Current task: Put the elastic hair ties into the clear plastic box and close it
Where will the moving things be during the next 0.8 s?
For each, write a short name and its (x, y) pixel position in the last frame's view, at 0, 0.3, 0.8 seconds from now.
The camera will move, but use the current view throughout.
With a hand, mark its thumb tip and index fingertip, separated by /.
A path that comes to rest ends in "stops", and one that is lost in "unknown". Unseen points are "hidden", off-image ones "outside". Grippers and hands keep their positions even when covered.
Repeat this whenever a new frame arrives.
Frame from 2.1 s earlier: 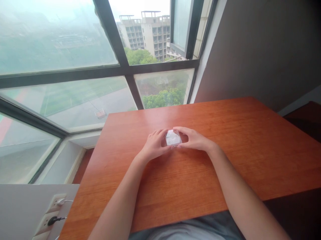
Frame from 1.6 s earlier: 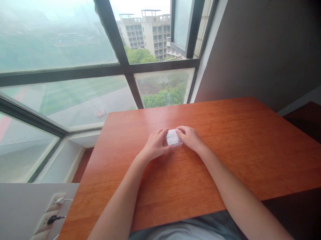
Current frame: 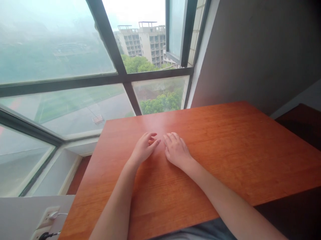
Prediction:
clear plastic box base: (184, 136) (190, 132) (206, 134)
clear plastic lid with white label: (184, 134) (189, 130) (206, 132)
left hand: (160, 140)/(158, 136) (164, 144)/(165, 140) (163, 147)/(164, 142)
right hand: (168, 147)/(164, 137) (189, 134)/(186, 128) (183, 134)/(181, 129)

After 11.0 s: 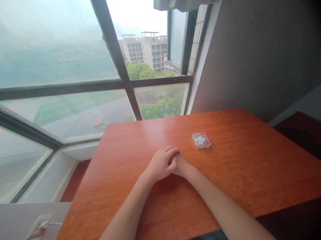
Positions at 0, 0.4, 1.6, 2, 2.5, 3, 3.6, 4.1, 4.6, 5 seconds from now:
clear plastic box base: (202, 141) (202, 141) (172, 145) (169, 148) (169, 148) (169, 148) (168, 149) (161, 144) (120, 143) (121, 147)
clear plastic lid with white label: (202, 139) (202, 139) (174, 142) (171, 146) (172, 146) (171, 146) (171, 145) (176, 136) (175, 138) (174, 138)
bunch of colorful elastic hair ties: (201, 142) (201, 142) hidden hidden hidden hidden (168, 149) (160, 144) (119, 144) (122, 147)
left hand: (174, 161)/(182, 152) (172, 160)/(181, 151) (175, 159)/(169, 137) (180, 159)/(171, 141) (180, 162)/(172, 141) (180, 157)/(170, 140) (179, 158)/(170, 139) (167, 150)/(158, 133) (127, 150)/(119, 133) (124, 156)/(124, 136)
right hand: (164, 161)/(162, 160) (165, 160)/(162, 159) (174, 145)/(172, 135) (170, 148)/(170, 139) (171, 147)/(170, 139) (167, 150)/(167, 139) (170, 146)/(167, 137) (177, 137)/(173, 133) (176, 139)/(172, 135) (175, 139)/(171, 136)

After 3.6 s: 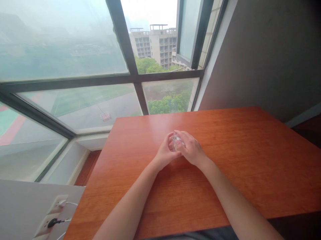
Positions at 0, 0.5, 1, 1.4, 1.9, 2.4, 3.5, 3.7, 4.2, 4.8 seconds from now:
clear plastic box base: (176, 143) (168, 138) (128, 135) (129, 138) (132, 140) (138, 136) (153, 137) (152, 136) (151, 132) (153, 131)
clear plastic lid with white label: (179, 139) (184, 131) (182, 133) (181, 133) (180, 135) (180, 135) (182, 141) (177, 143) (167, 143) (167, 143)
bunch of colorful elastic hair ties: (176, 143) (168, 138) (128, 135) (131, 139) (140, 140) stops
left hand: (186, 153)/(177, 134) (174, 145)/(165, 128) (135, 142)/(128, 125) (131, 147)/(132, 129) (134, 147)/(137, 129) (140, 145)/(139, 125) (159, 144)/(152, 128) (156, 141)/(148, 127) (148, 136)/(143, 127) (144, 137)/(146, 137)
right hand: (177, 141)/(174, 132) (185, 132)/(180, 128) (183, 134)/(179, 130) (182, 135)/(178, 131) (181, 136)/(177, 132) (180, 136)/(177, 132) (179, 138)/(179, 129) (173, 145)/(178, 134) (169, 146)/(172, 136) (170, 149)/(171, 150)

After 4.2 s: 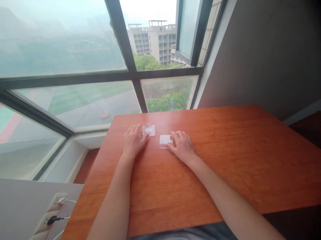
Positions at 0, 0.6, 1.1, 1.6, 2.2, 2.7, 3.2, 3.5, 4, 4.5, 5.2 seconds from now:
clear plastic lid with white label: (166, 141) (165, 141) (163, 140) (155, 141) stops
left hand: (147, 134)/(142, 125) (143, 135)/(145, 135) (143, 134)/(145, 131) (139, 143)/(141, 139) (139, 134)/(139, 132) (175, 150)/(176, 153) stops
right hand: (168, 144)/(171, 135) (169, 147)/(170, 148) (169, 148)/(166, 148) (170, 147)/(166, 145) (171, 147)/(166, 146) (178, 139)/(174, 139) (178, 139)/(179, 145) stops

